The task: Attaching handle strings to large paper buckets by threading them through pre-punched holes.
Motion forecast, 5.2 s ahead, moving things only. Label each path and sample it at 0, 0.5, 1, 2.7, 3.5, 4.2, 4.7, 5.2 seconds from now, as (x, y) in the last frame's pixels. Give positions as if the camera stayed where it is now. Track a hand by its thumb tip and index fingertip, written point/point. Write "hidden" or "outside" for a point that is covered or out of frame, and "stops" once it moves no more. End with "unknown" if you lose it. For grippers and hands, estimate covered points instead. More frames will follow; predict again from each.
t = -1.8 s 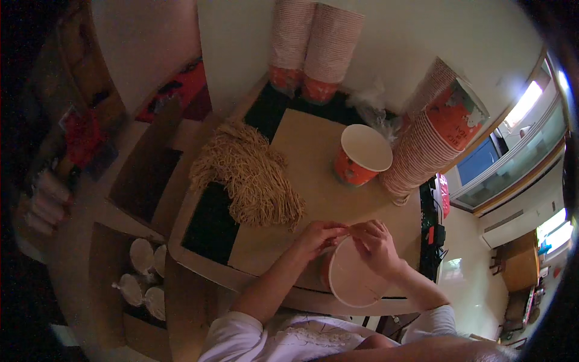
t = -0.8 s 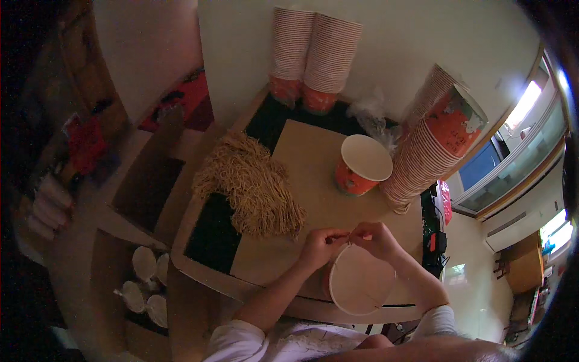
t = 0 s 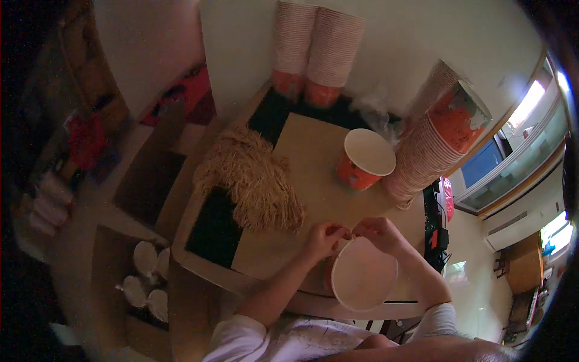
tan handle string: (352, 234) (349, 234) (355, 233) (355, 224) (359, 230) (358, 231) (358, 230) (363, 239)
right hand: (357, 233)/(358, 234) (352, 235)/(352, 235) (357, 234)/(359, 235) (359, 227)/(358, 225) (365, 230)/(363, 230) (365, 231)/(362, 232) (367, 236)/(363, 239) (373, 244)/(372, 241)

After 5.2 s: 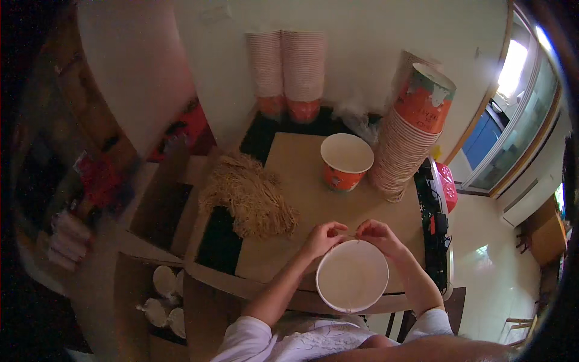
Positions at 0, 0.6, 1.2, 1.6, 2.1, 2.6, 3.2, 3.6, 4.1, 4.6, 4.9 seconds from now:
orange paper bucket: (352, 276) (352, 277) (350, 278) (346, 274) (346, 267) (344, 269) (342, 271) (345, 267) (353, 261) (357, 258) (364, 248)
tan handle string: (352, 235) (351, 239) (354, 238) (363, 242) (372, 248) (378, 242) (375, 270) (379, 263) hidden hidden hidden
left hand: (343, 234)/(343, 229) (347, 238)/(347, 238) (344, 230)/(345, 228) (330, 235)/(331, 232) (324, 230)/(317, 233) (329, 246)/(333, 241) (309, 239)/(308, 236) (312, 243)/(316, 237) (338, 260)/(345, 256) (351, 270)/(349, 262) (351, 271)/(349, 261)
right hand: (361, 239)/(360, 235) (353, 244)/(355, 242) (360, 246)/(358, 237) (369, 249)/(372, 243) (376, 251)/(380, 247) (384, 242)/(382, 240) (379, 274)/(383, 266) (384, 264)/(386, 261) (364, 245)/(362, 239) (376, 237)/(369, 216) (394, 235)/(389, 216)

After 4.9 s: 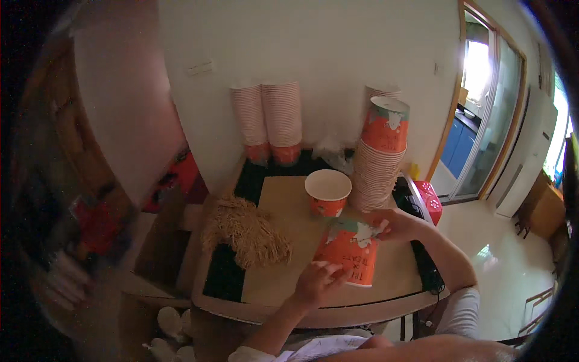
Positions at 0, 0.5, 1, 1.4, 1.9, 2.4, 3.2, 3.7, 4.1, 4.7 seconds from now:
orange paper bucket: (349, 252) (407, 105) (389, 98) (380, 116) (381, 123) stops
orange paper bucket: (327, 192) (327, 192) (327, 192) (327, 192) (327, 192) (332, 196) (341, 250) stops
tan handle string: hidden hidden hidden hidden hidden hidden hidden (313, 296) (329, 306) (415, 245)
left hand: (344, 277)/(340, 267) (318, 268)/(315, 252) (317, 272)/(314, 262) (316, 274)/(313, 264) (318, 272)/(317, 264) (320, 269)/(320, 264) (259, 255)/(259, 255) (299, 294)/(297, 293) (323, 317)/(322, 314) (302, 315)/(298, 316)
right hand: (376, 240)/(368, 225) (451, 114)/(446, 96) (416, 91)/(410, 82) (411, 108)/(403, 100) (411, 119)/(399, 106) (338, 206)/(333, 201) (360, 280)/(356, 275) (338, 301)/(333, 299) (343, 291)/(338, 294) (423, 253)/(418, 254)

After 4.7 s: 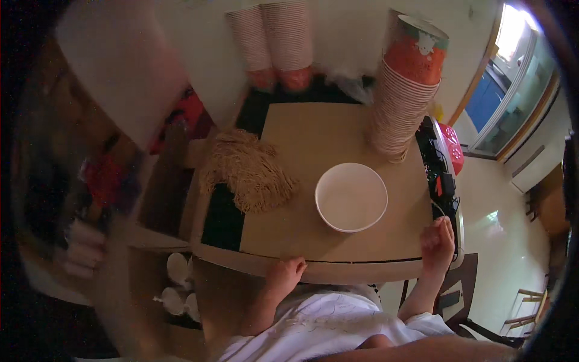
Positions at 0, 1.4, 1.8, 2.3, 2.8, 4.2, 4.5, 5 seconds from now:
orange paper bucket: (351, 197) (361, 212) (362, 211) (362, 211) (363, 212) (361, 211) (363, 211) (368, 212)
tan handle string: (438, 208) (338, 203) (336, 200) stops
left hand: (304, 268)/(299, 268) (319, 199)/(326, 189) (323, 200)/(328, 189) (324, 203)/(329, 192) (323, 199)/(324, 189) (324, 203)/(327, 192) (324, 204)/(328, 193) (328, 202)/(329, 197)
right hand: (446, 221)/(440, 221) (345, 203)/(342, 203) (344, 203)/(340, 200) (343, 204)/(340, 203) (346, 201)/(341, 197) (338, 199)/(339, 196) stops

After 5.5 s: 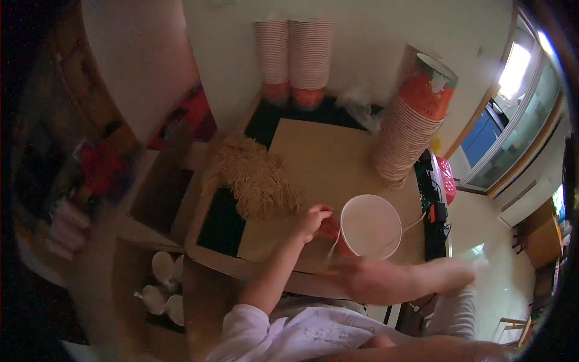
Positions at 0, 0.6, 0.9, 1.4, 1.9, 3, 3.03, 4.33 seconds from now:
orange paper bucket: (368, 228) (366, 233) (367, 241) (358, 245) (356, 242) (356, 238) stops
tan handle string: (335, 245) (341, 207) (348, 206) (352, 206) (350, 205) (346, 208) stops
left hand: (326, 210)/(329, 211) (334, 208)/(336, 207) (344, 201)/(346, 200) (353, 211)/(352, 216) (351, 211)/(349, 215) (338, 212)/(339, 202) (340, 212)/(341, 203) (338, 214)/(340, 208)
right hand: (338, 285)/(322, 278) (345, 199)/(343, 196) (351, 204)/(354, 206) (355, 197)/(354, 199) (354, 200)/(352, 197) stops

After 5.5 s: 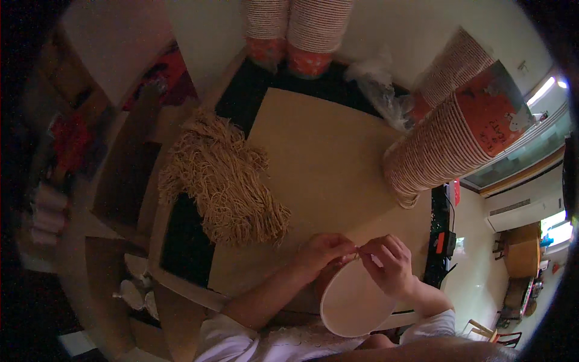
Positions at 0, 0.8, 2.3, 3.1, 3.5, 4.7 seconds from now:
right hand: (367, 254)/(368, 251) (368, 253)/(368, 251) (359, 249)/(360, 247) (356, 252)/(356, 251) (358, 252)/(358, 252) (354, 243)/(356, 235)

